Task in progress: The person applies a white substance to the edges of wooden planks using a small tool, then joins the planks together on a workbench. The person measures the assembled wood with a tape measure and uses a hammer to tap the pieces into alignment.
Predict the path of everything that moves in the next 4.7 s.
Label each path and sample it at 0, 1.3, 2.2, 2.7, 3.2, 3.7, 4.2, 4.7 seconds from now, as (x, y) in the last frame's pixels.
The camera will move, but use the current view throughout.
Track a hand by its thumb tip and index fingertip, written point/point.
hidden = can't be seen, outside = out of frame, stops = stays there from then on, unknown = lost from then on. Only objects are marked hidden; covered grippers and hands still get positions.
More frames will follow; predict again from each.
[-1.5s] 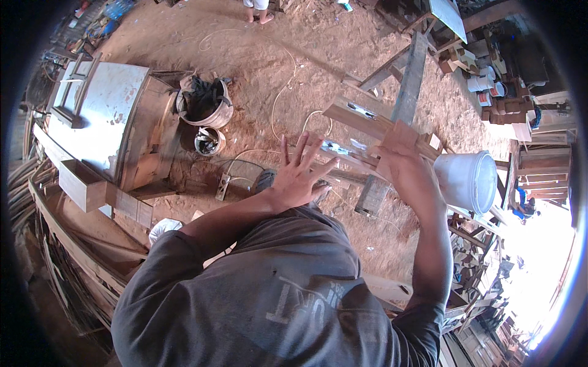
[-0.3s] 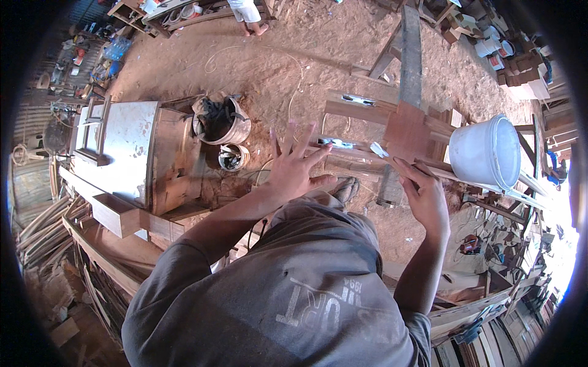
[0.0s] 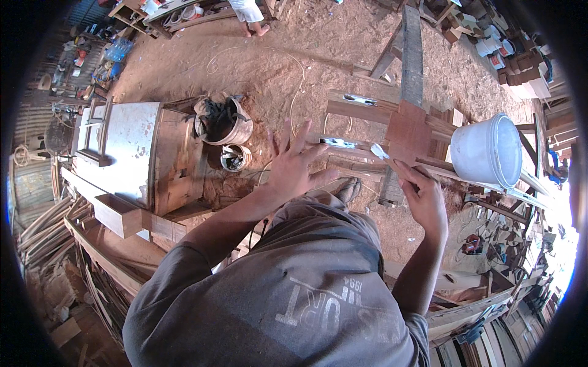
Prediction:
wooden glue spreader stick: (390, 161) (387, 167) (391, 175) (396, 177) (398, 182) (395, 179) (391, 175) (399, 178)
left hand: (335, 176)/(324, 147) (345, 175)/(332, 135) (349, 177)/(342, 141) (353, 181)/(347, 151) (342, 181)/(324, 140) (357, 185)/(338, 149) (361, 184)/(349, 148) (342, 180)/(333, 142)
right hand: (404, 182)/(399, 163) (398, 188)/(394, 169) (400, 198)/(396, 174) (400, 199)/(401, 179) (401, 198)/(403, 181) (401, 197)/(401, 179) (398, 195)/(399, 178) (400, 196)/(404, 180)

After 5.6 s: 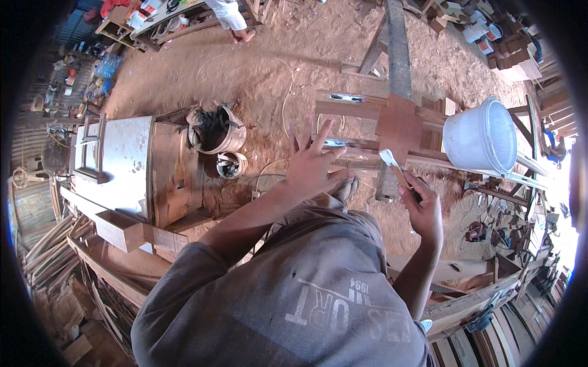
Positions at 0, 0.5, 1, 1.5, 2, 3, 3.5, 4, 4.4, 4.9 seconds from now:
wooden glue spreader stick: (397, 172) (398, 173) (395, 170) (397, 175) (394, 174) (360, 160) (362, 162) (367, 153) (349, 155) (354, 152)
left hand: (352, 181)/(343, 145) (342, 186)/(342, 149) (337, 178)/(340, 141) (319, 181)/(318, 141) (317, 177)/(309, 139) (332, 180)/(312, 133) (318, 192)/(315, 148) (324, 180)/(316, 143) (316, 181)/(307, 147) (296, 181)/(285, 154)
right hand: (401, 189)/(403, 174) (401, 190)/(403, 176) (398, 189)/(400, 173) (400, 192)/(401, 178) (397, 192)/(398, 178) (372, 176)/(372, 166) (372, 177)/(373, 168) (376, 169)/(375, 160) (357, 170)/(355, 157) (361, 172)/(357, 158)

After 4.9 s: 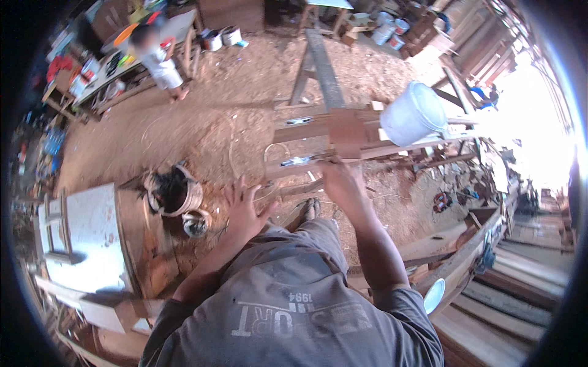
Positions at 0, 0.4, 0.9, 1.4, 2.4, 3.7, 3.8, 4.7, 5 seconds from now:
wooden glue spreader stick: (317, 163) (304, 175) (464, 228) (432, 288) (441, 95) (427, 99) (428, 100) (116, 203) (84, 244)
white plastic glue bucket: (413, 114) (413, 114) (413, 114) (413, 114) (413, 114) (416, 111) (416, 110) (130, 227) (94, 252)
round white bucket lid: (434, 296) (434, 296) (434, 296) (442, 293) (426, 103) (441, 100) (440, 100) (108, 240) (83, 258)
left hand: (275, 206)/(257, 186) (269, 193)/(257, 177) (376, 116)/(361, 100) (403, 92)/(385, 81) (403, 91)/(385, 78) (414, 84)/(403, 79) (403, 82)/(398, 77) (191, 290)/(174, 291) (189, 336)/(180, 336)
right hand: (329, 177)/(321, 168) (328, 185)/(317, 173) (453, 230)/(454, 235) (429, 286)/(431, 292) (437, 101)/(438, 110) (443, 84)/(434, 78) (446, 82)/(437, 75) (72, 171)/(72, 166) (62, 248)/(66, 239)

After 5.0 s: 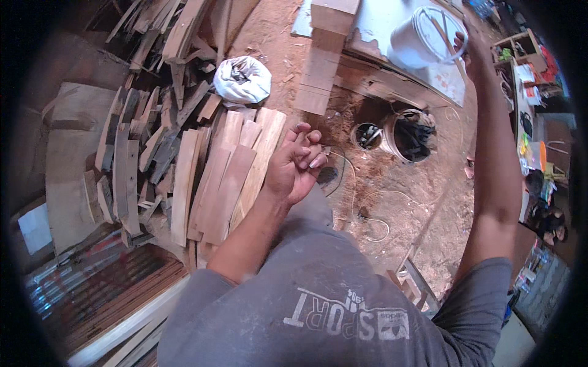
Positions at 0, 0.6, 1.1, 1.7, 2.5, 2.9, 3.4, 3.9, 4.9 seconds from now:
white plastic glue bucket: (424, 39) (413, 34) stops
reddish wooden piece with tenons: (386, 314) (386, 314) (386, 314) (386, 314) (385, 320) (393, 315) (390, 314) (425, 291) (425, 305)
left hand: (306, 149)/(304, 124) (347, 130)/(370, 112) (337, 269)/(351, 258) (326, 298)/(345, 284) (382, 317)/(397, 317) (396, 304)/(421, 312) (392, 310)/(404, 322) (414, 307)/(420, 309) (427, 307)/(433, 295)
right hand: (465, 20)/(461, 25) (436, 153)/(434, 146) (339, 310)/(345, 301) (320, 333)/(326, 329) (384, 334)/(384, 328) (390, 331)/(394, 325) (389, 328)/(390, 321) (380, 326)/(378, 318) (365, 320)/(371, 324)

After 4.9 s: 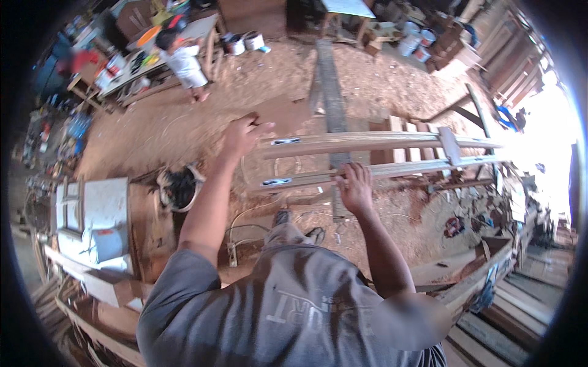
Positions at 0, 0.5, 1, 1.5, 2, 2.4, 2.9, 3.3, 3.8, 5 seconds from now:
reddish wooden piece with tenons: (283, 117) (287, 121) (285, 124) (288, 127) (287, 129) (289, 130) (290, 130) (289, 133) (290, 135) (292, 129)
left hand: (270, 124)/(262, 120) (278, 131)/(266, 122) (277, 134)/(265, 123) (278, 137)/(266, 124) (280, 138)/(270, 131) (280, 140)/(270, 132) (282, 139)/(273, 133) (281, 139)/(275, 132) (281, 140)/(275, 132) (273, 141)/(268, 125)
right hand: (338, 178)/(345, 164) (342, 177)/(348, 164) (342, 178)/(349, 164) (343, 177)/(349, 164) (343, 177)/(349, 164) (342, 178)/(349, 164) (342, 165)/(347, 157) (269, 104)/(271, 91) (252, 104)/(271, 109) (305, 76)/(297, 79)

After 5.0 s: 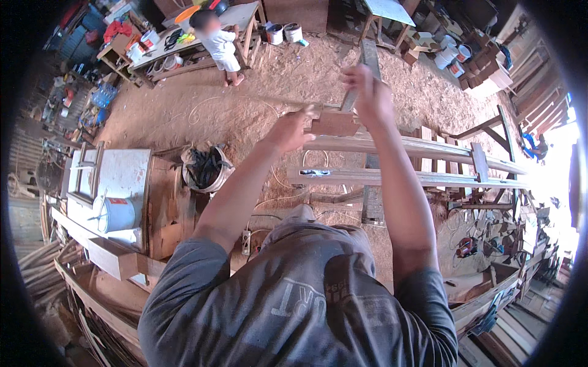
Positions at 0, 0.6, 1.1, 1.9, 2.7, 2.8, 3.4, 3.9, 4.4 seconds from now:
reddish wooden piece with tenons: (480, 162) (480, 162) (475, 162) (508, 145) (513, 153) stops
left hand: (313, 133)/(309, 116) (408, 208)/(414, 198) (458, 163)/(471, 161) (500, 141)/(497, 136) (504, 154)/(500, 151) (505, 155)/(501, 152) (503, 158)/(499, 152) (498, 158)/(494, 153) (497, 159)/(495, 154)
right hand: (359, 71)/(347, 73) (421, 231)/(413, 231) (407, 262)/(403, 264) (451, 248)/(447, 250) (475, 228)/(470, 231) (478, 225)/(474, 228) (507, 198)/(503, 199) (505, 162)/(505, 156) (504, 161)/(504, 157)

